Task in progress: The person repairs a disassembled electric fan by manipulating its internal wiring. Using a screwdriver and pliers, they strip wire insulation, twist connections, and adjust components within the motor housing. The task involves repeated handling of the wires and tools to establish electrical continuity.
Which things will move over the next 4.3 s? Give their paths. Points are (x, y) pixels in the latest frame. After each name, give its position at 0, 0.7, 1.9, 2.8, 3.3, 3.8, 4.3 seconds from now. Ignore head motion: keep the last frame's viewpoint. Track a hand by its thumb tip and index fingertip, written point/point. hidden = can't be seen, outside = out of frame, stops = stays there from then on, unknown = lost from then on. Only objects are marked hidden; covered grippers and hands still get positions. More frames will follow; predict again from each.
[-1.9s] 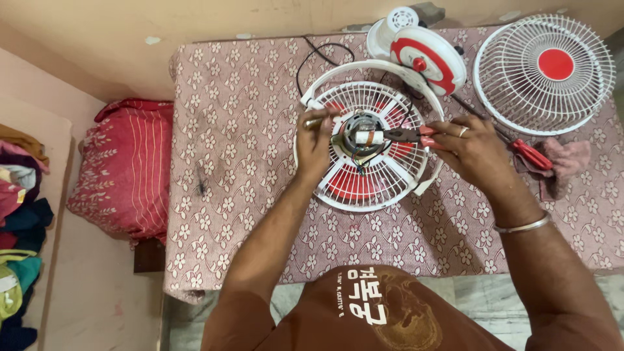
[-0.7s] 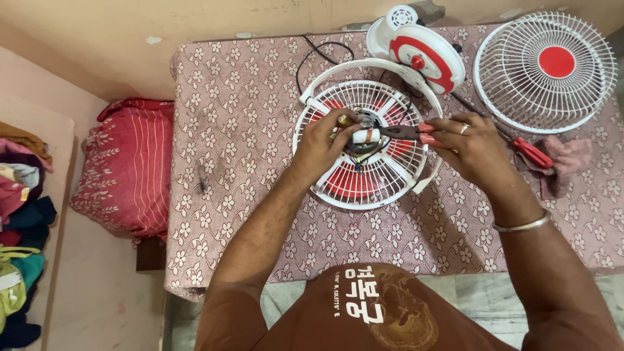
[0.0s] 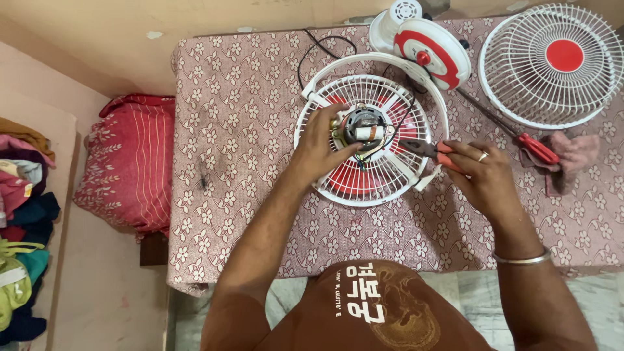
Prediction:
red-handled pliers: (436, 152) (449, 168) (476, 183) (470, 178) (468, 176) (476, 175) (413, 203)
small yellow screwdriver: (336, 124) (348, 117) (313, 167) (318, 164) (340, 145) (336, 154) (318, 180)
left hand: (354, 147)/(338, 114) (368, 142)/(363, 118) (308, 164)/(308, 154) (315, 172)/(312, 160) (340, 152)/(338, 141) (333, 161)/(331, 151) (313, 192)/(307, 185)
right hand: (444, 168)/(439, 154) (454, 185)/(450, 170) (443, 177)/(453, 158) (479, 185)/(489, 174) (467, 200)/(480, 181) (475, 188)/(485, 180) (422, 222)/(406, 223)

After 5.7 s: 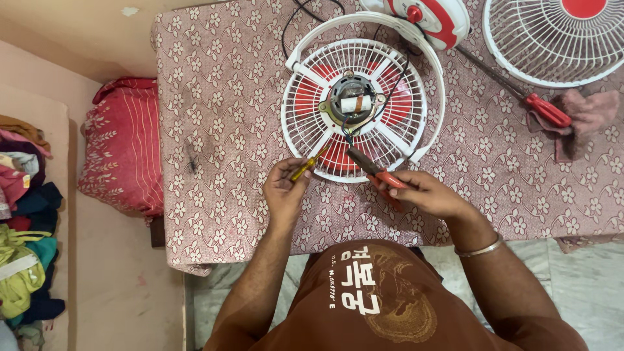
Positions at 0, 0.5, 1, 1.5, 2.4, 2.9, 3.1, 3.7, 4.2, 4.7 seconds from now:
red-handled pliers: (379, 176) (388, 169) (390, 169) (397, 167) (399, 162) (430, 137) (431, 131) (433, 129) (434, 116) (431, 116)
small yellow screwdriver: (307, 166) (308, 167) (311, 163) (329, 151) (329, 145) (316, 117) (333, 107) (347, 119) (333, 108) (346, 130)
black fan motor wires: (353, 134) (353, 134) (353, 134) (353, 134) (353, 134) (371, 122) (370, 118) (374, 113) (376, 110) (374, 108)
left hand: (308, 172)/(301, 161) (309, 174)/(302, 163) (312, 170)/(310, 160) (324, 159)/(324, 147) (326, 154)/(325, 144) (304, 134)/(307, 119) (329, 119)/(335, 102) (337, 125)/(340, 110) (325, 112)/(327, 110) (346, 133)/(348, 120)
right hand: (392, 193)/(379, 192) (401, 181)/(385, 183) (404, 184)/(390, 183) (410, 183)/(396, 178) (413, 175)/(401, 175) (446, 153)/(432, 152) (446, 146)/(436, 146) (450, 146)/(439, 143) (451, 136)/(451, 128) (450, 137)/(450, 128)

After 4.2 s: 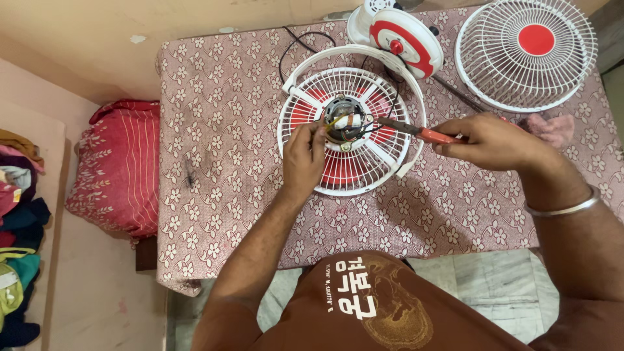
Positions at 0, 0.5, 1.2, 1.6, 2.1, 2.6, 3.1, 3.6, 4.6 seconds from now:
red-handled pliers: (421, 133) (418, 132) (415, 126) (418, 130) (406, 136) (408, 134) (419, 136) (403, 132) (409, 133)
small yellow screwdriver: (330, 126) (342, 145) (334, 137) stops
left hand: (323, 129)/(324, 128) (342, 147)/(344, 136) (332, 143)/(332, 134) stops
right hand: (437, 150)/(437, 144) (436, 151)/(436, 143) (433, 143)/(429, 136) (431, 143)/(421, 144) (418, 145)/(406, 145) (418, 143)/(407, 143) (430, 145)/(416, 146) (415, 133)/(404, 142) (421, 135)/(410, 141)

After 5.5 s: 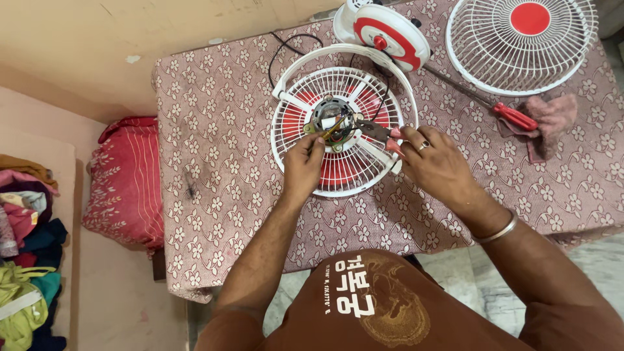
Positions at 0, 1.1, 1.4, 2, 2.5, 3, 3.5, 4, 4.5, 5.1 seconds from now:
red-handled pliers: (390, 137) (386, 138) (387, 139) (386, 140) (388, 141) (386, 143) (392, 147) (406, 140) (404, 127) (421, 126)
right hand: (403, 163)/(401, 141) (403, 164)/(402, 145) (404, 164)/(402, 146) (402, 165)/(401, 147) (403, 165)/(403, 149) (403, 165)/(402, 150) (404, 170)/(399, 155) (417, 154)/(409, 153) (414, 146)/(410, 132) (427, 144)/(427, 133)

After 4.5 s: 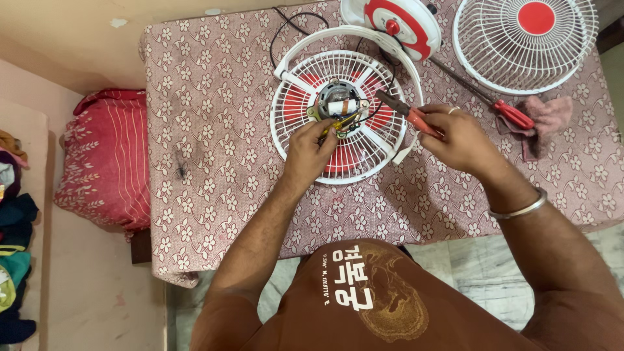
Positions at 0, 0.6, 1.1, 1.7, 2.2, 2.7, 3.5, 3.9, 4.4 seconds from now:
red-handled pliers: (411, 115) (428, 115) (408, 119) (415, 117) (405, 139) (408, 141) (406, 143) (400, 138) (397, 132)
right hand: (421, 135)/(417, 120) (434, 134)/(433, 123) (423, 138)/(413, 131) (427, 137)/(420, 134) (416, 158)/(407, 149) (420, 161)/(410, 154) (417, 164)/(408, 153) (414, 158)/(406, 149) (410, 152)/(404, 143)

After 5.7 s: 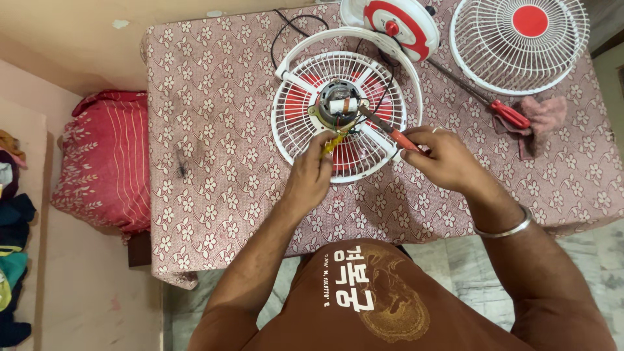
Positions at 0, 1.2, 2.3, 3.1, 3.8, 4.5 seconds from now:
red-handled pliers: (396, 135) (399, 136) (432, 119) (420, 98) (409, 134) (409, 147)
small yellow screwdriver: (335, 141) (344, 144) (345, 145) (347, 144) (345, 151) (347, 144)
left hand: (325, 154)/(332, 137) (339, 157)/(339, 140) (342, 160)/(341, 141) (345, 161)/(344, 141) (339, 168)/(340, 149) (341, 158)/(345, 139)
right hand: (406, 156)/(402, 142) (408, 157)/(405, 141) (446, 132)/(443, 133) (442, 111)/(442, 101) (431, 146)/(418, 148) (424, 158)/(412, 158)

